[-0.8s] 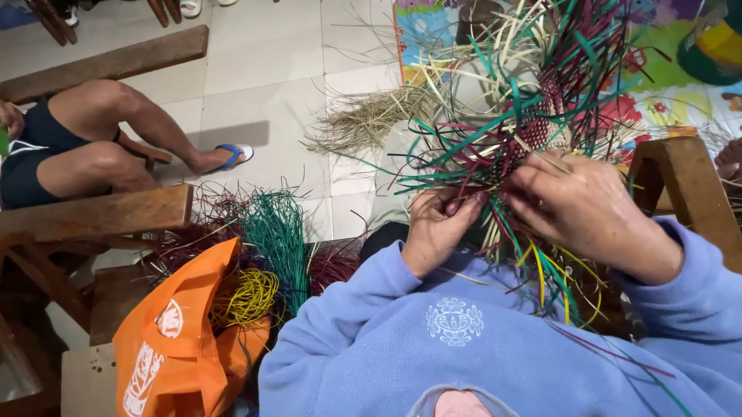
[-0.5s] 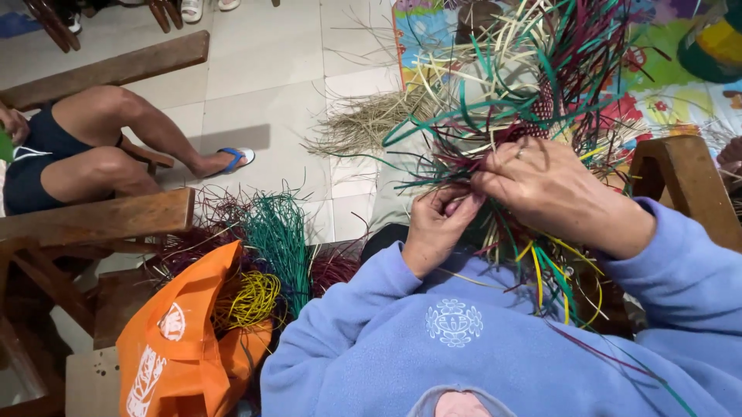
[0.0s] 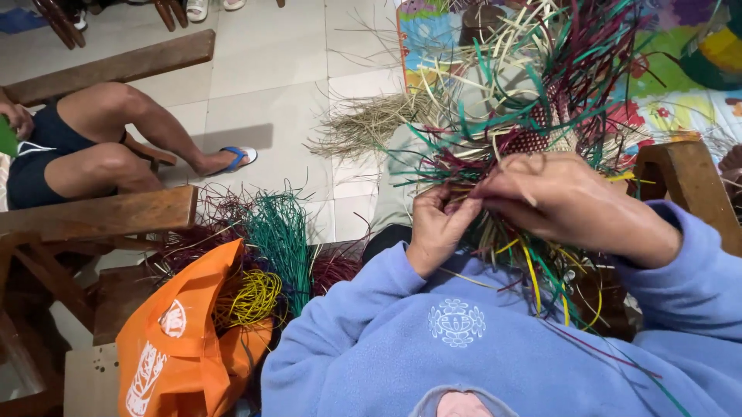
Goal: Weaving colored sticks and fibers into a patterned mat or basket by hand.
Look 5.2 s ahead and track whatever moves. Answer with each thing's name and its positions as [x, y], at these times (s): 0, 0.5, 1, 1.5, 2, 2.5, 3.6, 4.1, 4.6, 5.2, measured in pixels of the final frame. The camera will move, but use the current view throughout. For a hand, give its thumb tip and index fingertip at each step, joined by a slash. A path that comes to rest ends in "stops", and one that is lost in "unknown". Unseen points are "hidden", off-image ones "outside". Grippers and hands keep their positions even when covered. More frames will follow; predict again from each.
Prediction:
left hand: [479, 198]/[473, 198] [479, 201]/[480, 200] [476, 197]/[480, 194] [482, 197]/[484, 193] [478, 197]/[478, 192] [476, 197]/[475, 187] [480, 200]/[481, 186] [478, 199]/[480, 200] [458, 194]/[470, 187] [459, 201]/[477, 193]
right hand: [487, 207]/[476, 190] [475, 192]/[475, 183] [504, 225]/[498, 207] [512, 197]/[523, 188] [476, 186]/[475, 183] [487, 190]/[496, 185] [505, 216]/[493, 200] [486, 213]/[486, 195] [419, 269]/[411, 259] [512, 193]/[502, 185]

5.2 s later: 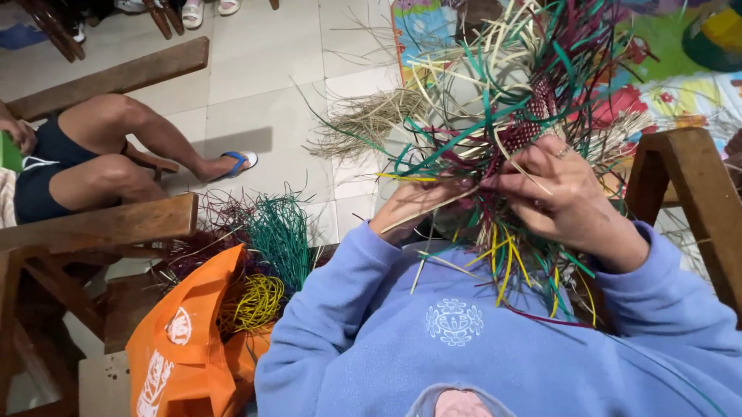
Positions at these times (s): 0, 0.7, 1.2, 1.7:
multicolored woven fiber piece: [524, 141] [518, 141] [514, 135] [511, 134]
left hand: [452, 198]/[470, 189] [454, 196]/[461, 177] [463, 199]/[465, 188] [455, 200]/[451, 207]
right hand: [503, 188]/[492, 181] [486, 189]/[490, 176] [478, 189]/[466, 181] [453, 193]/[455, 182]

